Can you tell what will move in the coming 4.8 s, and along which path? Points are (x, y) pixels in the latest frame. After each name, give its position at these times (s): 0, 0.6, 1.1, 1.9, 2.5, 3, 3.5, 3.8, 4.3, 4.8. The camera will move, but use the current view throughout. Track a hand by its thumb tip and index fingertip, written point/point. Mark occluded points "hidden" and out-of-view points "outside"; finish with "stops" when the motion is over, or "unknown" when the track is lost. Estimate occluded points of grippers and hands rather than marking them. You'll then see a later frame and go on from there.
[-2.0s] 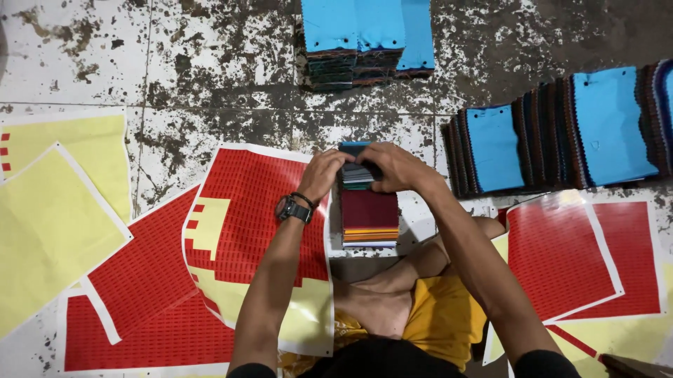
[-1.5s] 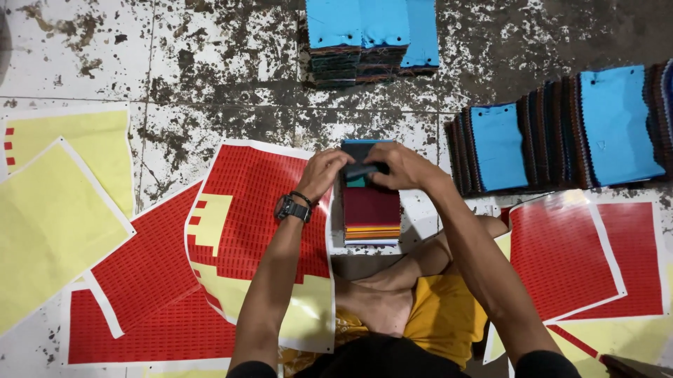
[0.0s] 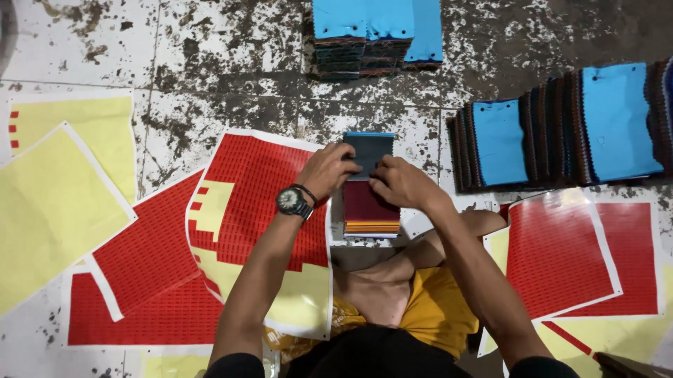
left hand: (348, 172)/(354, 170) (274, 255)/(277, 238) (300, 290)/(283, 274) (299, 286)/(294, 283) (289, 289)/(281, 280) (291, 288)/(262, 277) (281, 292)/(253, 279) (280, 294)/(253, 280) (278, 291)/(253, 277) (287, 287)/(256, 273)
right hand: (374, 186)/(377, 181) (320, 253)/(305, 238) (301, 277)/(301, 262) (303, 295)/(297, 280) (291, 277)/(295, 271) (286, 283)/(287, 262) (279, 288)/(283, 253) (271, 277)/(272, 250) (279, 274)/(287, 259) (290, 294)/(288, 285)

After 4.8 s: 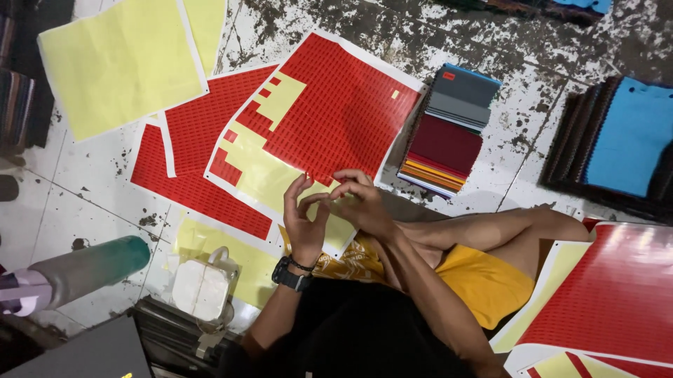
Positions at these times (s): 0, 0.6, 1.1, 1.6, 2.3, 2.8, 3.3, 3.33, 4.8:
partly peeled red sticker sheet: (312, 140) (313, 139) (312, 139) (313, 139) (316, 139) (318, 139) (321, 140) (321, 140) (347, 139)
left hand: (327, 201)/(304, 175) (322, 203)/(302, 176) (323, 204)/(306, 178) (325, 203)/(301, 178) (321, 195)/(290, 172) (310, 190)/(289, 173) (317, 193)/(299, 173) (317, 193)/(300, 173) (273, 173)/(274, 155)
right hand: (327, 208)/(328, 198) (340, 198)/(338, 188) (340, 197)/(338, 194) (328, 189)/(338, 169) (331, 206)/(322, 191) (321, 184)/(327, 180) (322, 182)/(328, 177) (322, 181)/(328, 177) (319, 215)/(322, 204)

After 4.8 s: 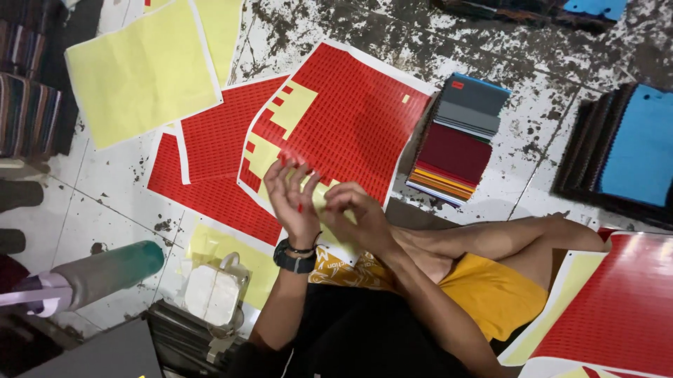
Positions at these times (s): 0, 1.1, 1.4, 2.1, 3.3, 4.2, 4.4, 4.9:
multicolored fabric swatch book: (455, 135) (455, 135) (469, 150) (479, 153) (482, 154) (479, 160) stops
left hand: (277, 177)/(279, 160) (478, 127)/(483, 146) (447, 108)/(455, 117) (459, 82)/(467, 103) (468, 96)/(473, 105) (460, 104)/(472, 101) (462, 107)/(471, 103) (447, 108)/(462, 101)
right hand: (322, 218)/(325, 208) (499, 159)/(497, 157) (488, 112)/(495, 97) (495, 116)/(492, 113) (485, 111)/(485, 108) (480, 117)/(480, 115) (486, 113)/(493, 100) (487, 113)/(492, 110)

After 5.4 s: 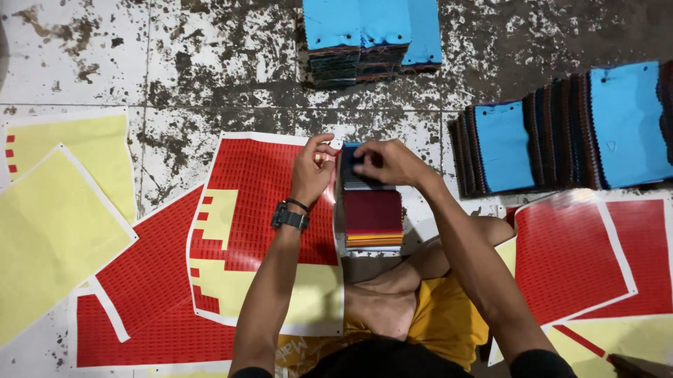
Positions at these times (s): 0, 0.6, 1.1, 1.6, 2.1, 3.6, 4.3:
left hand: (326, 164)/(333, 138) (330, 164)/(335, 144) (334, 161)/(347, 155) (326, 168)/(338, 148) (330, 167)/(334, 133) (327, 164)/(338, 151) (334, 147)/(336, 134)
right hand: (362, 172)/(359, 159) (358, 155)/(357, 157) (361, 160)/(360, 155) (368, 151)/(371, 154) (361, 159)/(357, 154) (364, 154)/(365, 151) (358, 166)/(357, 163)

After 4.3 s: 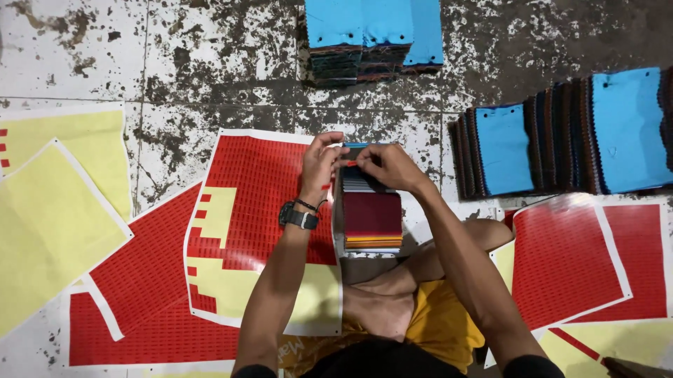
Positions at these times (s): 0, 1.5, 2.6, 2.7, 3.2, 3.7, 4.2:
left hand: (337, 147)/(339, 134) (326, 164)/(335, 156) (364, 132)/(369, 125) (365, 131)/(369, 122) (366, 137)/(360, 124) (334, 158)/(338, 153) (343, 162)/(353, 156)
right hand: (361, 167)/(359, 164) (368, 151)/(372, 151) (359, 165)/(354, 165) (359, 164)/(353, 165) (361, 168)/(360, 171) (360, 160)/(360, 162) (370, 160)/(369, 149)

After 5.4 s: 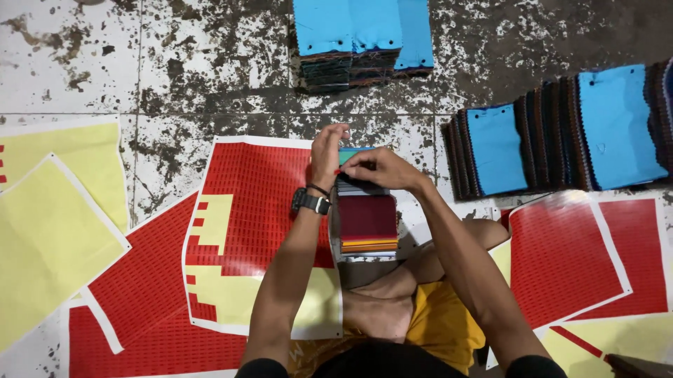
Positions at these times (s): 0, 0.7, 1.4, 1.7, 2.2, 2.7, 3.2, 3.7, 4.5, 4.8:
left hand: (339, 128)/(348, 125) (324, 159)/(330, 154) (335, 163)/(347, 155) (331, 162)/(344, 149) (339, 162)/(351, 165) (342, 179)/(350, 151) (342, 185)/(343, 147) (347, 162)/(344, 153) (355, 179)/(343, 151) (350, 179)/(351, 164)
right hand: (351, 175)/(347, 173) (353, 162)/(353, 162) (363, 156)/(362, 151) (365, 158)/(366, 153) (368, 190)/(361, 168) (372, 162)/(355, 136) (369, 149)/(359, 138) (400, 222)/(397, 219) (385, 242)/(380, 247) (382, 225)/(377, 228)

